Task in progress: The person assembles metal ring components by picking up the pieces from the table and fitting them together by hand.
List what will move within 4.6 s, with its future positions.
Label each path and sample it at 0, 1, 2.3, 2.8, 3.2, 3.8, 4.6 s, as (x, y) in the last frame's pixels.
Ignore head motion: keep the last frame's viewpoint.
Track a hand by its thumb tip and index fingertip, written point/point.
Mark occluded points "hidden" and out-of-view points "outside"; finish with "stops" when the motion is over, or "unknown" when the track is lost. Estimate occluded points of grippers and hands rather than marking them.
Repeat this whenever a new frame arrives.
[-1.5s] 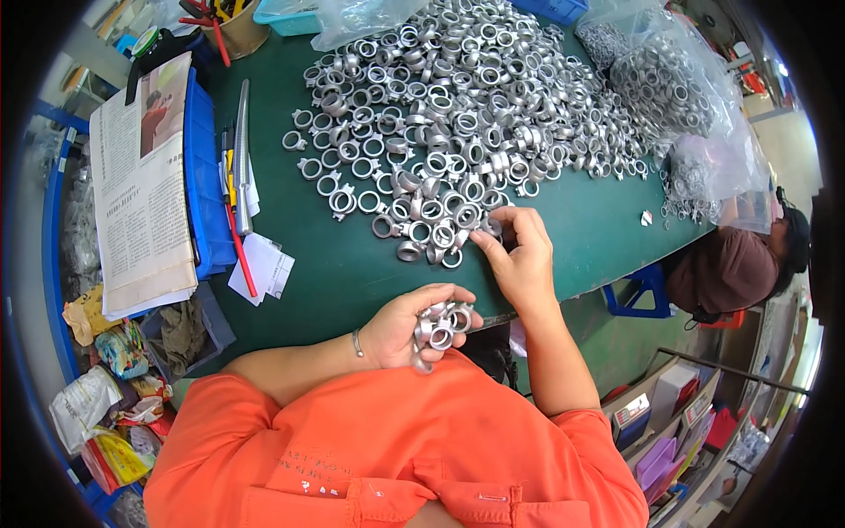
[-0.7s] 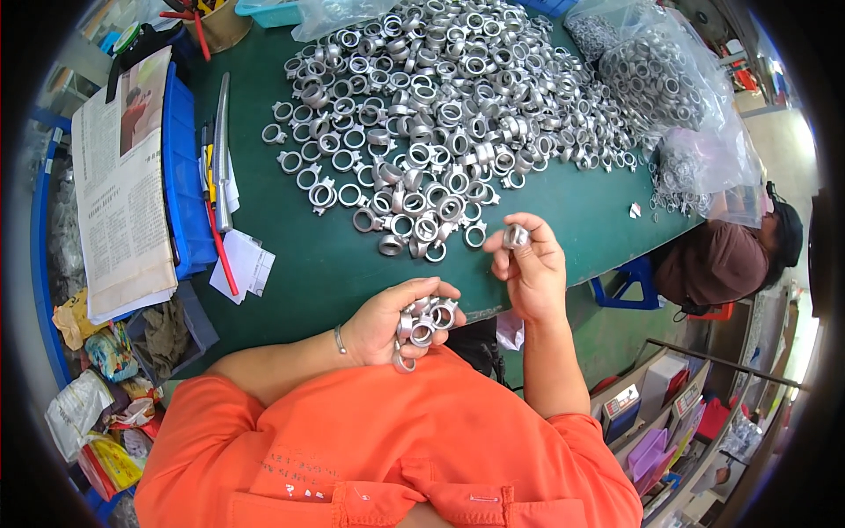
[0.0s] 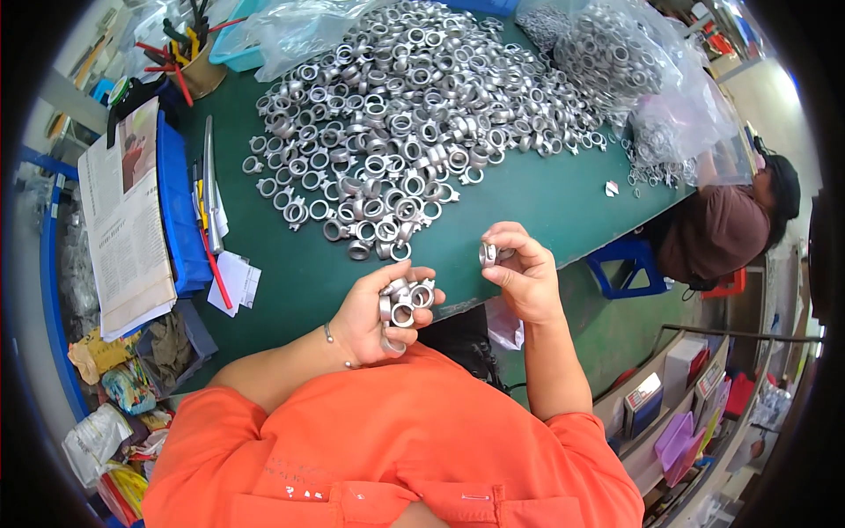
silver metal ring: hidden hidden (436, 220) (456, 231) (467, 255) (470, 234) hidden
silver metal ring: hidden hidden (415, 212) (423, 215) (436, 246) (367, 210) hidden
left hand: (404, 261)/(429, 271) (444, 201)/(432, 193) (387, 231)/(379, 211) (413, 221)/(412, 206) (431, 240)/(433, 238) (360, 225)/(384, 192) (410, 219)/(407, 209)
right hand: (488, 272)/(492, 242) (557, 277)/(557, 271) (482, 235)/(474, 213) (446, 253)/(461, 238) (464, 273)/(471, 262) (468, 237)/(465, 216) (447, 251)/(453, 240)

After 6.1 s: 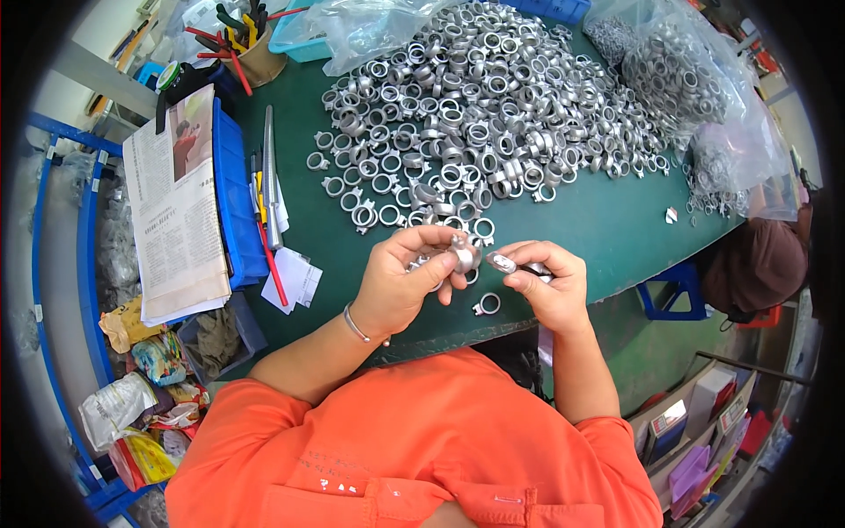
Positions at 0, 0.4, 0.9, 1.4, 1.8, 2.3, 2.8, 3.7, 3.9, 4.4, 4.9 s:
silver metal ring: (488, 304) (488, 304) (509, 295) hidden hidden hidden hidden hidden hidden hidden hidden
silver metal ring: (463, 256) (417, 252) (427, 280) (492, 299) (500, 304) hidden hidden hidden hidden hidden hidden
bunch of silver metal rings: (520, 268) (542, 285) (530, 301) (524, 300) (516, 328) (592, 345) hidden hidden hidden hidden hidden
silver metal ring: hidden hidden hidden hidden hidden hidden (461, 255) (442, 270) (441, 277) hidden hidden
silver metal ring: hidden hidden hidden hidden hidden (490, 226) (490, 226) (490, 226) (490, 226) (497, 219) (506, 261)
silver metal ring: hidden hidden hidden hidden hidden hidden hidden (473, 246) (473, 246) (474, 247) (479, 268)
left hand: (449, 254)/(459, 234) (414, 256)/(428, 238) (462, 290)/(452, 283) (485, 319)/(485, 302) (491, 316)/(498, 294) (472, 255)/(464, 245) (449, 250)/(456, 243) (440, 268)/(448, 244) (443, 277)/(447, 255) (478, 254)/(470, 241) (470, 259)/(476, 244)
right hand: (504, 278)/(509, 263) (553, 266)/(542, 251) (508, 292)/(501, 283) (499, 293)/(491, 275) (514, 282)/(483, 287) (607, 317)/(595, 313) (630, 287)/(638, 280) (507, 258)/(501, 247) (500, 267)/(488, 262) (505, 218)/(513, 211) (517, 253)/(514, 243)

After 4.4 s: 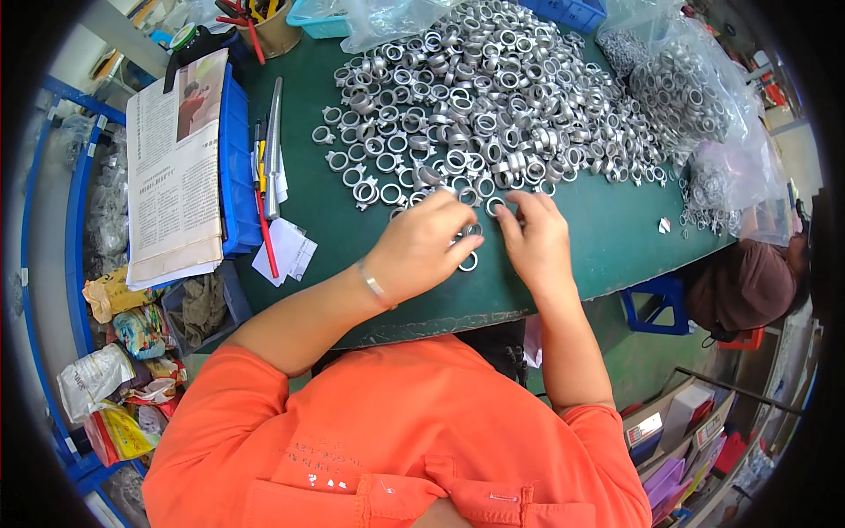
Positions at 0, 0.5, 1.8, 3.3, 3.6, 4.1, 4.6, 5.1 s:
silver metal ring: (496, 207) (505, 246) hidden hidden hidden hidden hidden hidden
silver metal ring: (471, 232) (475, 253) (405, 244) hidden hidden hidden hidden hidden
silver metal ring: (466, 260) (466, 260) (461, 271) (485, 277) (499, 260) hidden hidden hidden
silver metal ring: hidden hidden (459, 223) (459, 223) (459, 223) (474, 236) (492, 258) (506, 261)
silver metal ring: hidden hidden hidden hidden hidden (439, 231) (453, 251) (454, 251)
left hand: (475, 239)/(469, 227) (467, 243)/(474, 230) (408, 236)/(421, 234) (441, 273)/(455, 265) (421, 264)/(435, 253) (438, 246)/(433, 237) (451, 272)/(447, 259) (448, 273)/(447, 260)
right hand: (503, 208)/(511, 203) (513, 242)/(512, 232) (476, 268)/(481, 260) (484, 273)/(478, 265) (503, 264)/(498, 245) (472, 250)/(482, 240) (497, 269)/(491, 252) (515, 262)/(497, 236)

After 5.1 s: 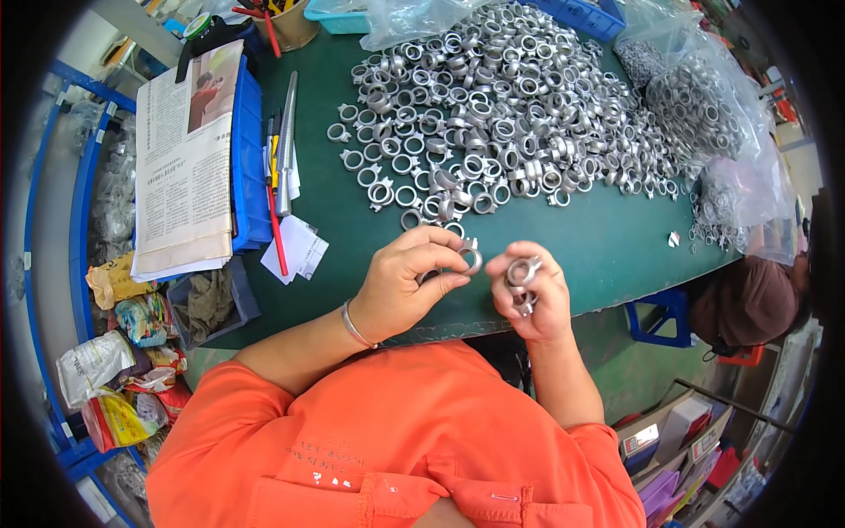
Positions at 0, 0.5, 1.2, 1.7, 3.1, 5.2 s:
silver metal ring: (470, 259) (468, 266) (483, 279) (481, 278) hidden hidden
bunch of silver metal rings: (526, 302) (500, 305) (503, 281) (503, 281) (568, 345) hidden
left hand: (463, 280)/(462, 267) (462, 279)/(458, 243) (469, 293)/(470, 279) (468, 289)/(469, 280) (479, 270)/(478, 253) (451, 268)/(458, 243)
right hand: (529, 272)/(513, 245) (482, 261)/(474, 260) (475, 278)/(468, 270) (479, 274)/(473, 260) (591, 328)/(564, 329) (495, 253)/(508, 238)

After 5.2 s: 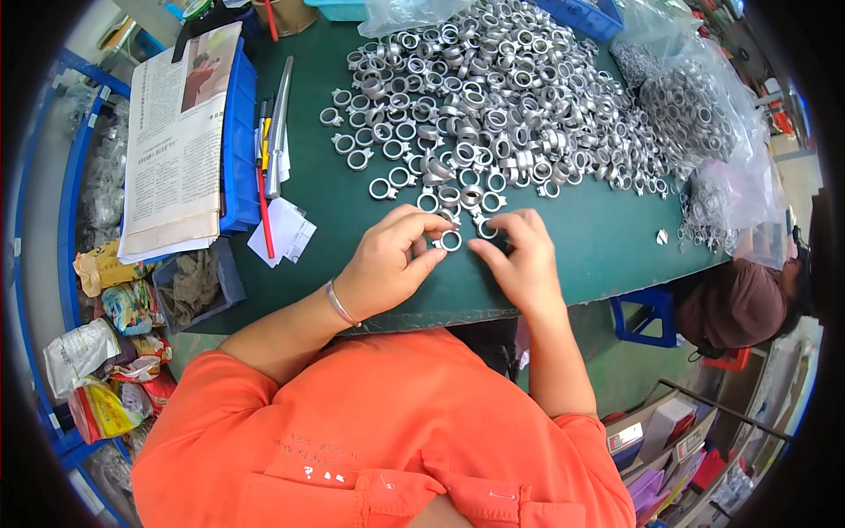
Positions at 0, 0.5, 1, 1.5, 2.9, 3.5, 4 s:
silver metal ring: (450, 240) (452, 269) (453, 297) (451, 299) hidden hidden hidden
silver metal ring: (486, 227) (504, 263) hidden hidden hidden hidden hidden
silver metal ring: hidden hidden (476, 204) (504, 229) hidden hidden hidden
silver metal ring: hidden hidden hidden hidden (501, 185) (513, 227) hidden
left hand: (438, 253)/(446, 229) (472, 280)/(477, 280) (473, 275)/(477, 287) (467, 266)/(476, 288) (457, 261)/(475, 280) (454, 255)/(468, 276) (461, 265)/(474, 276)
right hand: (483, 241)/(496, 227) (512, 257)/(503, 248) (482, 199)/(485, 185) (510, 222)/(497, 220) (506, 204)/(508, 193) (517, 236)/(518, 234) (490, 223)/(492, 212)

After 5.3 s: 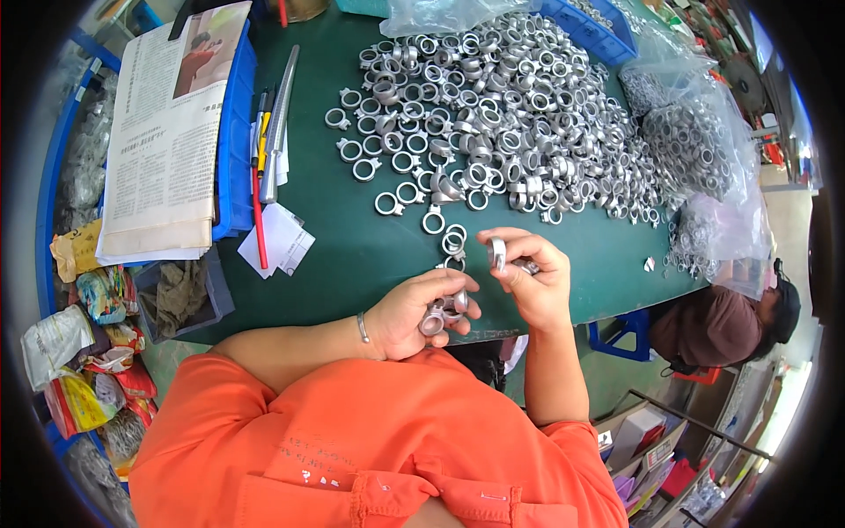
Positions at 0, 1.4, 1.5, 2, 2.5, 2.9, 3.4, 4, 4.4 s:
bunch of silver metal rings: (442, 313) (442, 305) (446, 306) (442, 312) (445, 315) (451, 334) (448, 328) stops
silver metal ring: hidden (453, 215) (453, 215) (482, 255) (466, 305) hidden hidden hidden hidden
silver metal ring: hidden hidden hidden (440, 248) (440, 248) (460, 251) (513, 250) hidden hidden
silver metal ring: hidden hidden hidden (453, 239) (453, 239) (453, 239) (453, 239) (472, 245) (506, 250)
left hand: (458, 279)/(472, 288) (448, 262)/(476, 275) (452, 274)/(472, 278) (451, 270)/(466, 282) (455, 264)/(476, 286) (471, 305)/(483, 316) (461, 290)/(476, 308) (462, 288)/(483, 307) (457, 283)/(479, 305)
right hand: (497, 267)/(501, 260) (503, 282)/(469, 290) (482, 231)/(471, 221) (486, 272)/(490, 262) (496, 294)/(493, 297) (471, 250)/(471, 240) (517, 250)/(502, 245) (477, 242)/(478, 235) (509, 247)/(495, 236)

